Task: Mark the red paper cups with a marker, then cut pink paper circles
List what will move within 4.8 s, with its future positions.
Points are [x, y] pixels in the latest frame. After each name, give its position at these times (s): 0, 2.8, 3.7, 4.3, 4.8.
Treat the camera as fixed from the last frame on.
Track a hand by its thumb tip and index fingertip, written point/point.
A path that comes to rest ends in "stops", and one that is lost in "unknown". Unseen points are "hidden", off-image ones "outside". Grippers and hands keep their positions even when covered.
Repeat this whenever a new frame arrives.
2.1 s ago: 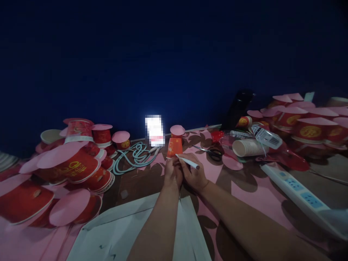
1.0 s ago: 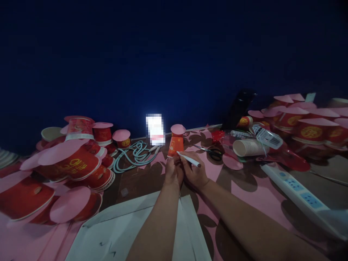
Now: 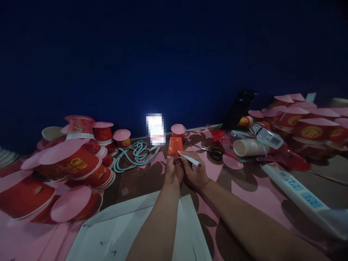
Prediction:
red paper cup with gold print: [176, 146] hidden hidden [179, 145] [187, 152]
white marker: [190, 159] [189, 164] [188, 165] [202, 154] [204, 153]
right hand: [184, 159]/[180, 153] [186, 161]/[182, 151] [183, 163]/[179, 153] [195, 151]/[196, 144] [194, 150]/[196, 145]

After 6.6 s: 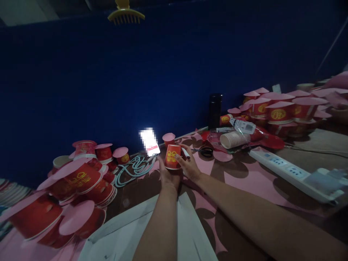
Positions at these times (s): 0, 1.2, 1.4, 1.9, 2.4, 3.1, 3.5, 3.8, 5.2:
red paper cup with gold print: [173, 157] [179, 151] [179, 151] [181, 151] [181, 148] [176, 155] [175, 157] [175, 156] [183, 149]
white marker: [185, 152] hidden hidden hidden hidden [188, 148] [187, 149] [188, 149] [192, 148]
left hand: [162, 156]/[173, 151] [190, 165]/[186, 159] [191, 165]/[188, 160] [194, 165]/[191, 160] [186, 157]/[184, 154] [166, 155]/[171, 151] [166, 154]/[170, 151] [166, 153]/[171, 150] [176, 154]/[170, 149]
right hand: [177, 155]/[181, 145] [189, 141]/[180, 144] [190, 141]/[180, 144] [190, 141]/[181, 145] [188, 141]/[181, 143] [181, 146]/[177, 143] [180, 147]/[178, 142] [181, 146]/[178, 143] [183, 151]/[188, 138]

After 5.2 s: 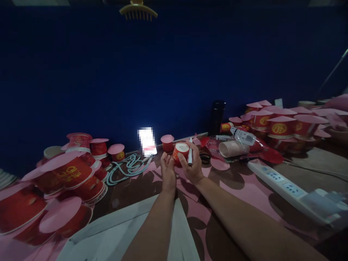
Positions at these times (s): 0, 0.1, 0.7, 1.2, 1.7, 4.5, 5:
red paper cup with gold print: [181, 154] [183, 153] [164, 157] [170, 157] [188, 164] hidden [150, 169]
white marker: [190, 153] [192, 152] [191, 148] [204, 167] [205, 160] hidden hidden
left hand: [173, 158]/[167, 151] [178, 160]/[166, 151] [174, 158]/[162, 153] [179, 158]/[168, 153] [195, 169]/[185, 157] unknown
right hand: [181, 155]/[187, 142] [183, 154]/[188, 142] [182, 150]/[186, 137] [197, 162]/[195, 153] [201, 157]/[197, 154] [205, 160]/[202, 155] [207, 158]/[205, 152]

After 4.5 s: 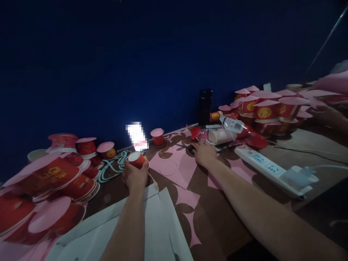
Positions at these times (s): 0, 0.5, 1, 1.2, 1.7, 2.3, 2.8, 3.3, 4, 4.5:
black-handled scissors: [191, 149] [190, 147] [192, 143] [191, 144] [192, 142] [188, 148] [204, 141] [187, 150] [178, 157] [178, 157]
pink paper sheet: [176, 165] [176, 165] [176, 165] [179, 167] [175, 154] [162, 145] [179, 150] [155, 145] stops
right hand: [194, 149]/[192, 145] [196, 148]/[194, 142] [193, 147]/[189, 140] [192, 148]/[189, 141] [191, 144]/[188, 139] [182, 152]/[183, 149] [195, 142]/[196, 140] [182, 154]/[180, 149] [176, 163]/[172, 156] [176, 163]/[173, 155]

